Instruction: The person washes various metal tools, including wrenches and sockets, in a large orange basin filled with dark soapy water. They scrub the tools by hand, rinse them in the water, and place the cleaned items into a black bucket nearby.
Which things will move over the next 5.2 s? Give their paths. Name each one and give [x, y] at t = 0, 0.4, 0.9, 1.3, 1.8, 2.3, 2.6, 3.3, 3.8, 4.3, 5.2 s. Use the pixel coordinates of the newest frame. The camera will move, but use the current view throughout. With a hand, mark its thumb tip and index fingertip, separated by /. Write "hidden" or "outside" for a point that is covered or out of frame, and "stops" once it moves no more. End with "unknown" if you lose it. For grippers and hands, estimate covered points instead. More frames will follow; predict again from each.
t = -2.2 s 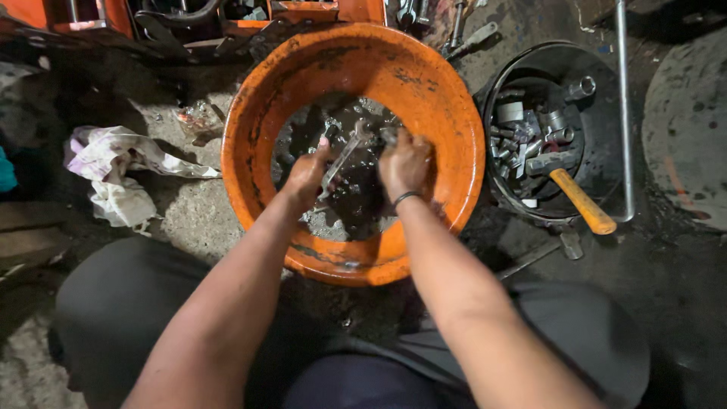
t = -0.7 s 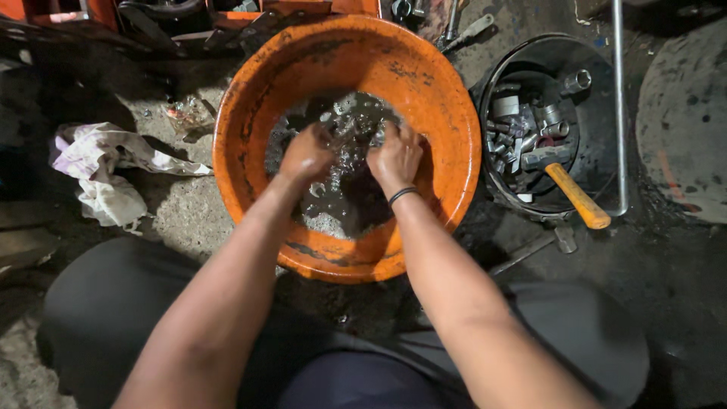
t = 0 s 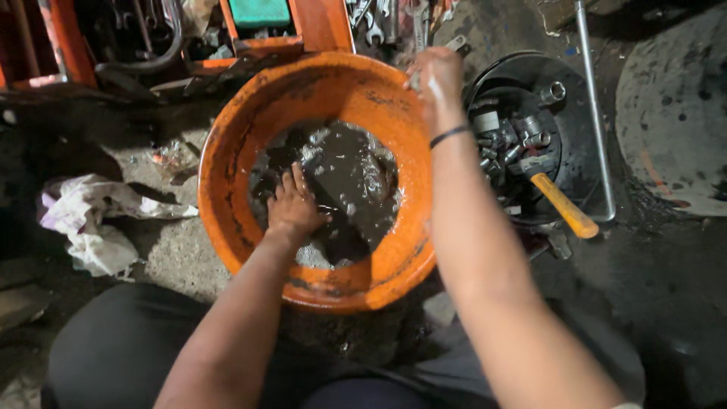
steel open-end wrench: [420, 40] outside [405, 49] stops
dark scrubbing pad: [379, 176] [379, 176] [379, 176] [378, 170] [363, 203] [346, 146] [307, 160] [341, 148] [351, 159] [347, 181] [307, 178]
black-handled screwdriver: hidden hidden hidden hidden hidden hidden hidden [326, 180] [330, 194] [315, 176] [296, 172]
left hand: [327, 220]/[291, 163] [326, 218]/[306, 170] [328, 214]/[306, 180] [323, 199]/[300, 169] [326, 204]/[320, 192] [334, 209]/[328, 195] [304, 186]/[311, 190] [326, 188]/[325, 198] [321, 193]/[328, 215] [308, 184]/[315, 181] [281, 153]/[300, 164]
right hand: [418, 52]/[417, 51] outside [429, 5]/[428, 1] [365, 203]/[369, 178] [364, 189]/[374, 191] [338, 143]/[349, 138] [299, 160]/[306, 154] [354, 116]/[331, 135] [352, 134]/[346, 149] [345, 188]/[350, 170] [308, 189]/[318, 176]

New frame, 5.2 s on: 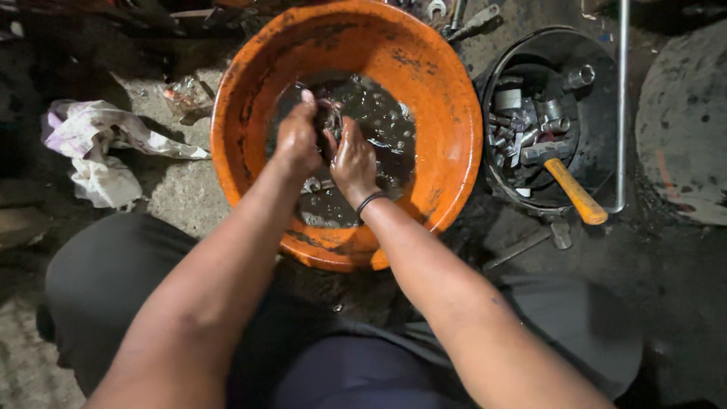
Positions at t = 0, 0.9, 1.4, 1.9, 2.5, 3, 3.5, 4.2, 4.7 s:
dark scrubbing pad: [329, 120] [396, 138] [369, 123] [367, 129] [400, 133] [372, 152] [358, 129] [369, 133] [377, 136]
black-handled screwdriver: [318, 114] [331, 125] [346, 149] [346, 148] [335, 118] [336, 117] [339, 138] [361, 86] outside
left hand: [305, 92]/[323, 106] [319, 131]/[317, 127] [351, 167]/[344, 145] [348, 133]/[354, 157] [334, 136]/[341, 139] [337, 146]/[335, 133] [338, 144]/[345, 140] [351, 120]/[351, 113] [347, 178]/[324, 122]
right hand: [330, 130]/[341, 119] [383, 152]/[389, 135] [362, 117]/[374, 110] [375, 105]/[368, 111] [383, 146]/[396, 126] [369, 164]/[375, 147] [346, 121]/[349, 129] [348, 128]/[351, 127] outside/[464, 19]

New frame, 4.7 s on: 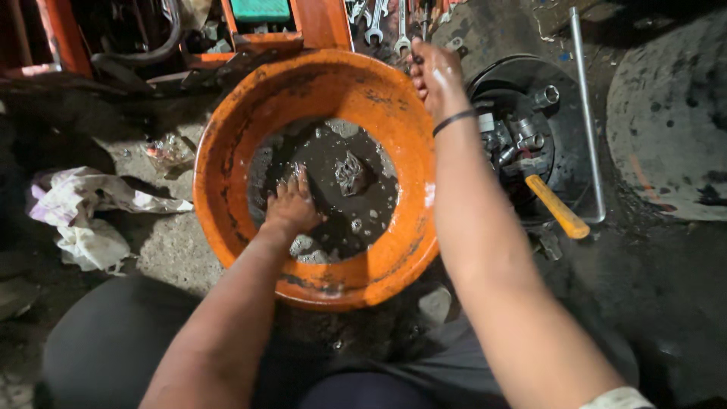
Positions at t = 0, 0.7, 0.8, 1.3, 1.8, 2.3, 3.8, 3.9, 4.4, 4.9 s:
dark scrubbing pad: [350, 174] [350, 174] [350, 174] [358, 179] [362, 182] [366, 160] [369, 154] [373, 167] [335, 179] [300, 193]
black-handled screwdriver: [423, 32] [421, 49] stops
pair of open-end wrenches: hidden hidden hidden hidden [302, 177] [298, 176] [320, 188] [313, 188] [301, 190] [285, 170]
left hand: [326, 218]/[298, 166] [331, 217]/[302, 166] [332, 216]/[300, 165] [311, 225]/[315, 184] [288, 200]/[299, 178] [305, 192]/[303, 192] [325, 191]/[330, 196] [317, 190]/[326, 187] [302, 175]/[316, 174] [281, 162]/[287, 165]
right hand: [414, 42]/[415, 62] [381, 66]/[383, 65] [350, 119]/[355, 109] [351, 189]/[358, 175] [356, 192]/[366, 180] [354, 184]/[365, 161] [358, 158]/[372, 142] [355, 184]/[364, 161] [323, 184]/[332, 171] [300, 204]/[306, 195]

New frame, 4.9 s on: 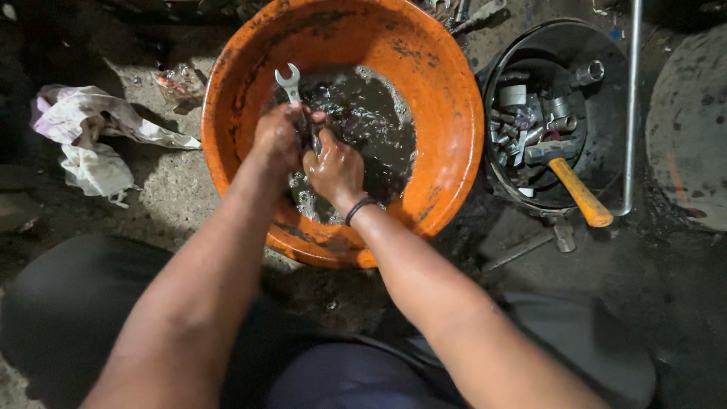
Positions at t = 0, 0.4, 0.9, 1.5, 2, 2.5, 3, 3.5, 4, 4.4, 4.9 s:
dark scrubbing pad: [315, 142] [387, 131] [392, 129] [373, 101] [359, 138] [316, 116] [384, 127] [357, 136] [301, 132] [328, 114] [341, 127]
pair of open-end wrenches: [301, 116] [296, 125] [296, 134] [339, 130] [315, 129] [304, 124] [294, 122] [296, 133] [281, 107] [309, 102] [377, 43]
left hand: [298, 106]/[304, 110] [299, 132]/[288, 123] [304, 141]/[302, 137] [348, 136]/[348, 134] [322, 123]/[328, 126] [308, 118]/[317, 116] [307, 107]/[306, 113] [297, 111]/[312, 112] [283, 92]/[295, 94] [313, 81]/[337, 90] [353, 90]/[345, 91]
right hand: [313, 153]/[321, 145] [373, 143]/[387, 120] [371, 144]/[390, 115] [367, 86]/[379, 78] [358, 140]/[365, 124] [308, 121]/[318, 104] [372, 146]/[383, 127] [342, 145]/[358, 133] [300, 145]/[311, 138] [325, 130]/[329, 108] [374, 65]/[371, 65]

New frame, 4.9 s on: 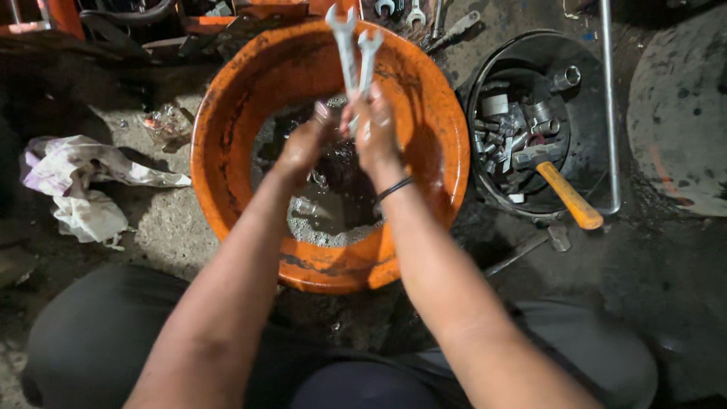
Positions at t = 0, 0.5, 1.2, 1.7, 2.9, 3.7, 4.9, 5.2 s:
dark scrubbing pad: [330, 154] [344, 165] [356, 165] [365, 165] [360, 125] [310, 132] [290, 129] [309, 130]
pair of open-end wrenches: [356, 74] outside [400, 6] stops
slim open-end wrench: hidden hidden hidden [315, 143] [335, 151] [298, 124] [292, 146] [299, 142]
steel ring spanner: hidden hidden hidden [306, 149] [318, 175] [293, 158] [281, 178] [293, 172]
left hand: [337, 119]/[331, 119] [337, 162]/[310, 129] [320, 155]/[311, 136] [309, 161]/[305, 153] [334, 158]/[330, 164] [304, 145]/[313, 141] [309, 159]/[310, 160] [306, 155]/[302, 139]
right hand: [355, 95]/[352, 95] [428, 6]/[422, 9] [343, 160]/[340, 132] [376, 187]/[376, 151] [364, 102]/[358, 103] [297, 114]/[291, 118] [298, 139]/[282, 127] [301, 121]/[302, 126]

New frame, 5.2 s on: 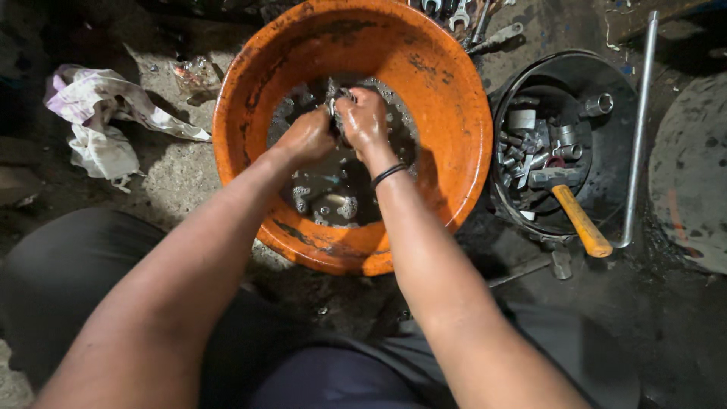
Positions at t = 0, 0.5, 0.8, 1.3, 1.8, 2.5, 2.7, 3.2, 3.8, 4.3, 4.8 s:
dark scrubbing pad: [343, 108] [409, 126] [398, 127] [316, 112] [336, 152] [406, 133] [375, 156] [362, 146] [320, 94] [366, 130] hidden
slim open-end wrench: [328, 119] [316, 91] [308, 97] [305, 75] [288, 57] [313, 79] [320, 84] [323, 100] [330, 98] [323, 87] [328, 79]
steel ring spanner: [316, 148] [304, 135] [301, 132] [294, 115] [299, 93] [308, 84] [318, 104] [316, 129] [319, 144] [322, 127] [363, 89]
left hand: [333, 133]/[331, 117] [322, 99]/[325, 104] [315, 98]/[319, 102] [308, 98]/[316, 91] [302, 75]/[296, 54] [323, 104]/[325, 99] [330, 118]/[321, 106] [331, 117]/[329, 120] [340, 125]/[342, 124] [335, 103]/[329, 107] [333, 90]/[332, 99]
right hand: [337, 97]/[337, 103] [385, 146]/[406, 119] [384, 145]/[397, 116] [309, 130]/[311, 87] [340, 139]/[329, 129] [391, 118]/[415, 111] [374, 173]/[379, 148] [354, 149]/[357, 129] [322, 94]/[315, 95] [362, 133]/[366, 125] [349, 115]/[341, 119]

